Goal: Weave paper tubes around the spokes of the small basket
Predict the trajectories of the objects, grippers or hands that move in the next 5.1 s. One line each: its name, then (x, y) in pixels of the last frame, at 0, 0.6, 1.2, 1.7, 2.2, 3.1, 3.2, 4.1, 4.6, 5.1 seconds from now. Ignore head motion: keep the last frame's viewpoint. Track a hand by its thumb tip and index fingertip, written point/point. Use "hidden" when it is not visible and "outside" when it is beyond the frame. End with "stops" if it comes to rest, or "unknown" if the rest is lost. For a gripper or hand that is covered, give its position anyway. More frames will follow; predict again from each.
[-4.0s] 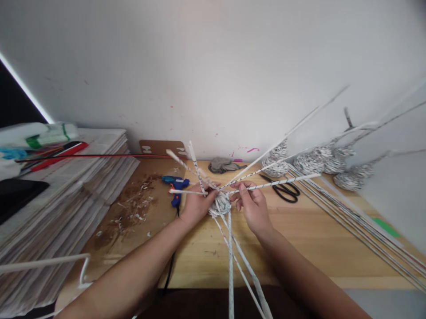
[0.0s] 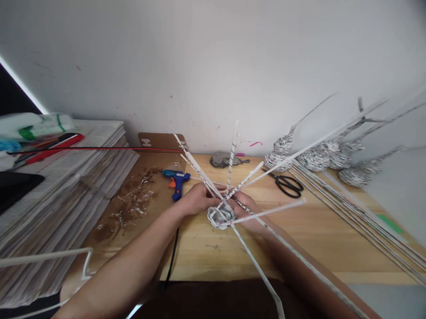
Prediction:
small woven paper basket with spokes: (221, 214) (225, 208) (224, 208) (222, 203) (225, 206) (223, 201) (223, 201) (225, 205) (226, 206) (220, 198)
left hand: (227, 205)/(234, 194) (227, 196)/(232, 188) (229, 190)/(223, 189) (226, 189)/(218, 189) (227, 192)/(224, 190) (224, 187)/(220, 185) (225, 187)/(220, 185) (227, 190)/(227, 189) (227, 192)/(229, 192) (220, 185)/(222, 183)
right hand: (223, 199)/(221, 195) (230, 188)/(226, 189) (233, 188)/(228, 190) (229, 189)/(228, 192) (231, 193)/(230, 192) (244, 181)/(240, 182) (244, 181)/(238, 183) (244, 182)/(240, 175) (243, 182)/(244, 179) (235, 195)/(231, 186)

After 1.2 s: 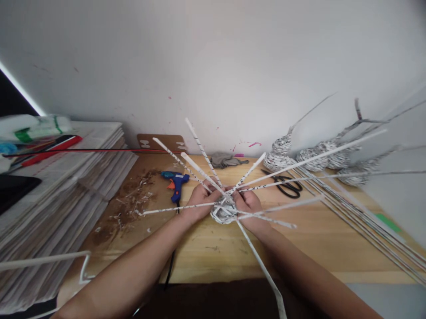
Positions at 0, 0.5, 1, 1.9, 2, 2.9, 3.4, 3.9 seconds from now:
small woven paper basket with spokes: (224, 209) (221, 204) (224, 208) (222, 202) (223, 202) (224, 206) (226, 208) (220, 199)
left hand: (228, 191)/(222, 190) (225, 190)/(217, 191) (226, 193)/(223, 191) (224, 188)/(219, 186) (224, 188)/(219, 186) (226, 191)/(226, 190) (227, 193)/(228, 193) (219, 186)/(221, 184)
right hand: (232, 190)/(227, 191) (228, 190)/(227, 193) (230, 194)/(230, 193) (243, 182)/(239, 183) (243, 182)/(237, 184) (243, 184)/(239, 176) (242, 183)/(243, 180) (234, 196)/(230, 187)

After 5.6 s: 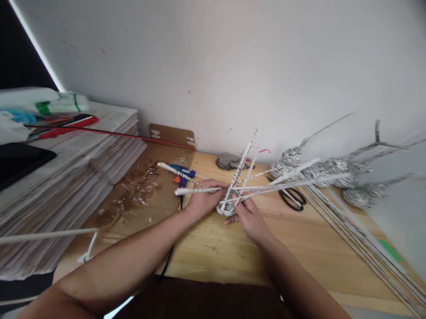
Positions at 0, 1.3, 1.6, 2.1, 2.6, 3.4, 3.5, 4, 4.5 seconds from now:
left hand: (225, 190)/(231, 188) (224, 200)/(232, 188) (222, 200)/(227, 194) (228, 196)/(226, 200) (224, 194)/(224, 199) (226, 192)/(225, 196) (226, 192)/(224, 197) (225, 193)/(228, 195) (227, 193)/(227, 190)
right hand: (230, 194)/(228, 193) (237, 191)/(235, 190) (234, 192)/(233, 193) (243, 190)/(239, 189) (237, 193)/(233, 192) (236, 193)/(232, 196) (237, 194)/(232, 195) (235, 193)/(231, 194) (241, 190)/(238, 193)

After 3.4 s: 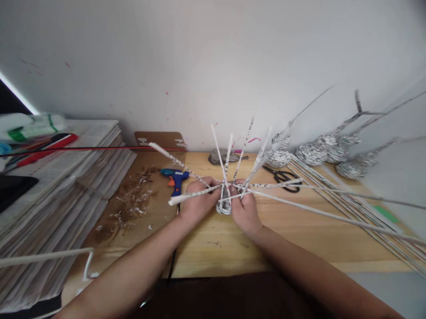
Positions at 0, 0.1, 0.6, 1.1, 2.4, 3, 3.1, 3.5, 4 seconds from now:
small woven paper basket with spokes: (225, 201) (225, 202) (225, 202) (228, 197) (225, 207) (225, 207) (225, 207) (224, 207) (222, 210)
left hand: (221, 186)/(221, 190) (221, 187)/(220, 192) (220, 188)/(223, 189) (222, 188)/(222, 185) (225, 191)/(222, 193) (227, 189)/(221, 188) (229, 191)/(222, 191) (231, 192)/(226, 191) (228, 195)/(225, 192)
right hand: (231, 186)/(227, 189) (231, 187)/(227, 188) (230, 186)/(226, 188) (235, 182)/(233, 185) (227, 189)/(225, 193) (228, 188)/(225, 193) (229, 189)/(225, 192) (230, 194)/(222, 190) (227, 197)/(219, 180)

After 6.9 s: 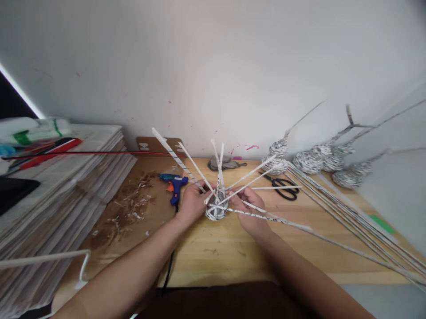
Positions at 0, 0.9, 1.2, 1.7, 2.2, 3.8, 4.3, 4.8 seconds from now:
small woven paper basket with spokes: (216, 206) (218, 205) (218, 207) (217, 206) (217, 207) (220, 220) (219, 213) (220, 214)
left hand: (217, 193)/(216, 191) (218, 190)/(215, 190) (219, 191)/(215, 191) (212, 187)/(212, 187) (217, 189)/(215, 187) (221, 203)/(224, 200) (214, 197)/(216, 197) (217, 196)/(221, 196)

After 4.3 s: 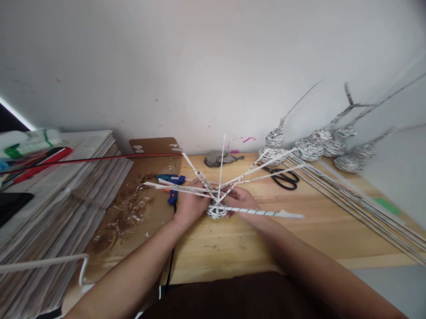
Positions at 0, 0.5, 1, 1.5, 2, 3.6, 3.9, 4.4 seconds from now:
small woven paper basket with spokes: (217, 209) (218, 210) (221, 211) (224, 206) (224, 210) (224, 200) (221, 196) (226, 204)
left hand: (212, 193)/(213, 193) (214, 193)/(218, 192) (216, 194)/(220, 193) (218, 192)/(224, 190) (222, 196)/(223, 196) (217, 189)/(219, 188) (212, 184)/(215, 184) (224, 193)/(226, 192)
right hand: (216, 196)/(215, 195) (218, 198)/(212, 195) (220, 203)/(226, 199) (234, 196)/(237, 215) (223, 203)/(219, 193) (230, 190)/(233, 191) (226, 195)/(222, 190) unknown

